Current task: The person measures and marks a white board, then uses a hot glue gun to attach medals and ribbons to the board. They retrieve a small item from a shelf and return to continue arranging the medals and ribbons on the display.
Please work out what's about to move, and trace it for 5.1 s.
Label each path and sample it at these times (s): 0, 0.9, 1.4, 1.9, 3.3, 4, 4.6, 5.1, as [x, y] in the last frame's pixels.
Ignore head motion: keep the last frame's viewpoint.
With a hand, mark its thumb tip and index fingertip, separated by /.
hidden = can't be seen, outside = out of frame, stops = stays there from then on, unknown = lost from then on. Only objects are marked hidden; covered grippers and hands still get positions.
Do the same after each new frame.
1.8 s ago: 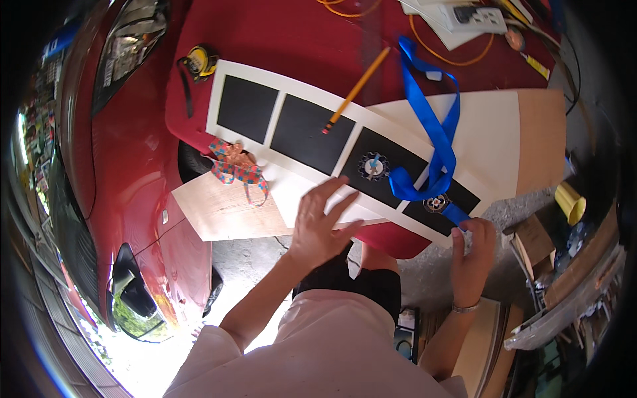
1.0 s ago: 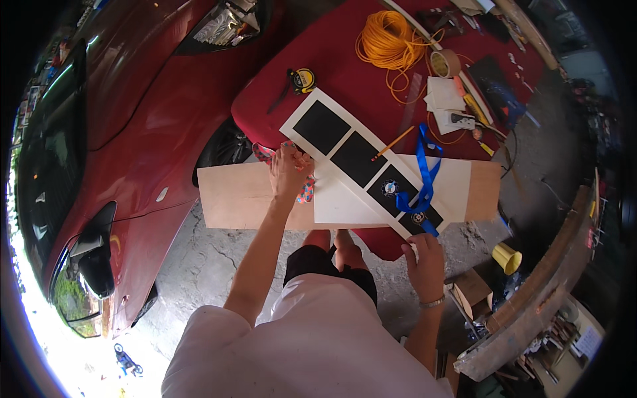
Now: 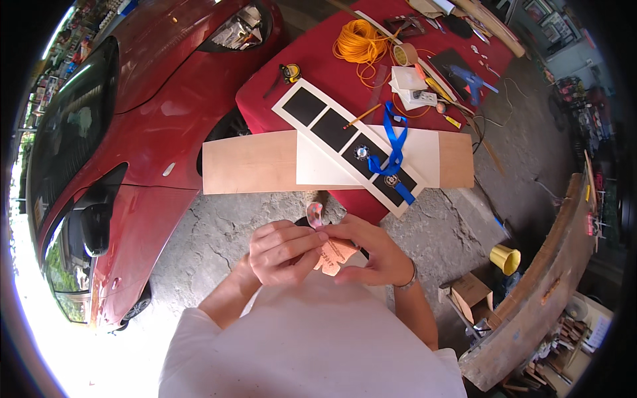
bronze flower-shaped medal with patterned ribbon: [335, 255] [457, 242] [430, 209] [395, 171] [432, 186] [439, 164] [456, 158] [436, 200]
left hand: [315, 247]/[317, 253] [459, 264]/[463, 233] [422, 211]/[440, 213] [393, 185]/[403, 171] [418, 196]/[426, 180] [430, 186]/[419, 173] [454, 179]/[444, 161] [440, 219]/[422, 182]
right hand: [336, 270]/[323, 233] [446, 262]/[465, 241] [424, 252]/[439, 242] [426, 208]/[415, 186] unknown

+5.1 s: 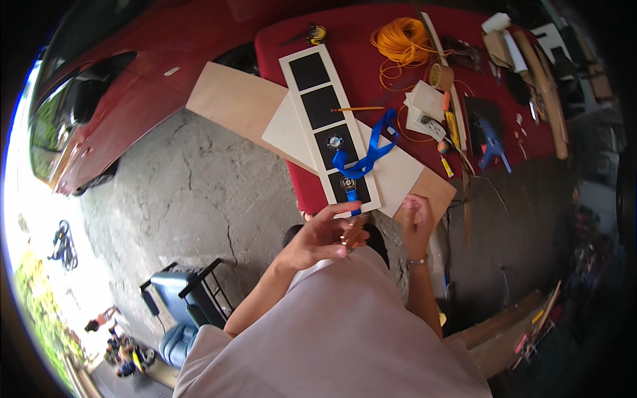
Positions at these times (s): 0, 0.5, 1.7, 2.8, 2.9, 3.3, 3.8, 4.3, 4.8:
bronze flower-shaped medal with patterned ribbon: [353, 232] [284, 208] [388, 202] [396, 255] [394, 255] [405, 268] [362, 272] [347, 267] [354, 258]
yellow glue tube: [447, 167] [447, 167] [457, 203] [429, 282] [427, 281] [467, 270] [439, 279] [399, 288] [394, 279]
left hand: [346, 251]/[355, 206] [254, 216]/[293, 205] [370, 212]/[387, 194] [373, 266]/[397, 242] [370, 265]/[394, 242] [387, 277]/[410, 253] [336, 285]/[368, 252] [321, 279]/[352, 257] [324, 269]/[365, 251]
right hand: [409, 203]/[408, 198] [377, 233]/[378, 230] [458, 203]/[458, 196] [426, 283]/[433, 274] [424, 283]/[431, 273] [470, 283]/[464, 263] [407, 254]/[398, 235] [395, 298]/[407, 276] [387, 284]/[402, 270]

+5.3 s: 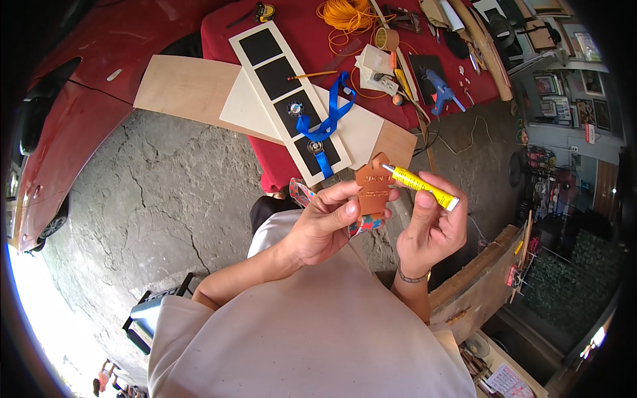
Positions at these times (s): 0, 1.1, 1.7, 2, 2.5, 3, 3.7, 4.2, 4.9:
bronze flower-shaped medal with patterned ribbon: [373, 185] [374, 186] [375, 185] [376, 184] [376, 183] [374, 179] [370, 170] [364, 163] [311, 228]
yellow glue tube: [422, 187] [420, 188] [419, 189] [419, 189] [418, 192] [415, 196] [408, 199] [400, 197] [422, 131]
right hand: [419, 190]/[426, 175] [421, 192]/[425, 176] [420, 191]/[425, 178] [419, 190]/[426, 177] [416, 193]/[422, 182] [409, 195]/[418, 184] [396, 200]/[410, 189] [389, 201]/[400, 191] [427, 144]/[423, 137]

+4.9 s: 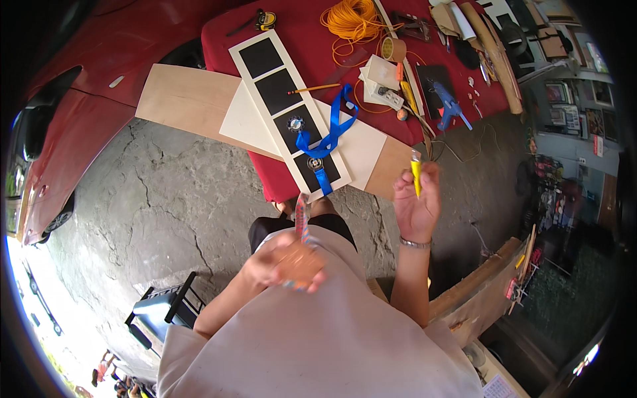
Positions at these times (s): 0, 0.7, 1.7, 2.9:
bronze flower-shaped medal with patterned ribbon: [299, 264] [271, 229] [368, 246] [420, 180]
yellow glue tube: [416, 174] [378, 120] [387, 123] [387, 123]
blue hot glue gun: [450, 106] [450, 106] [450, 106] [501, 140]
left hand: [269, 276]/[305, 245] [264, 264]/[288, 219] [353, 265]/[366, 235] [408, 200]/[413, 183]
right hand: [425, 176]/[422, 168] [379, 121]/[377, 116] [440, 129]/[453, 125] [495, 155]/[485, 147]

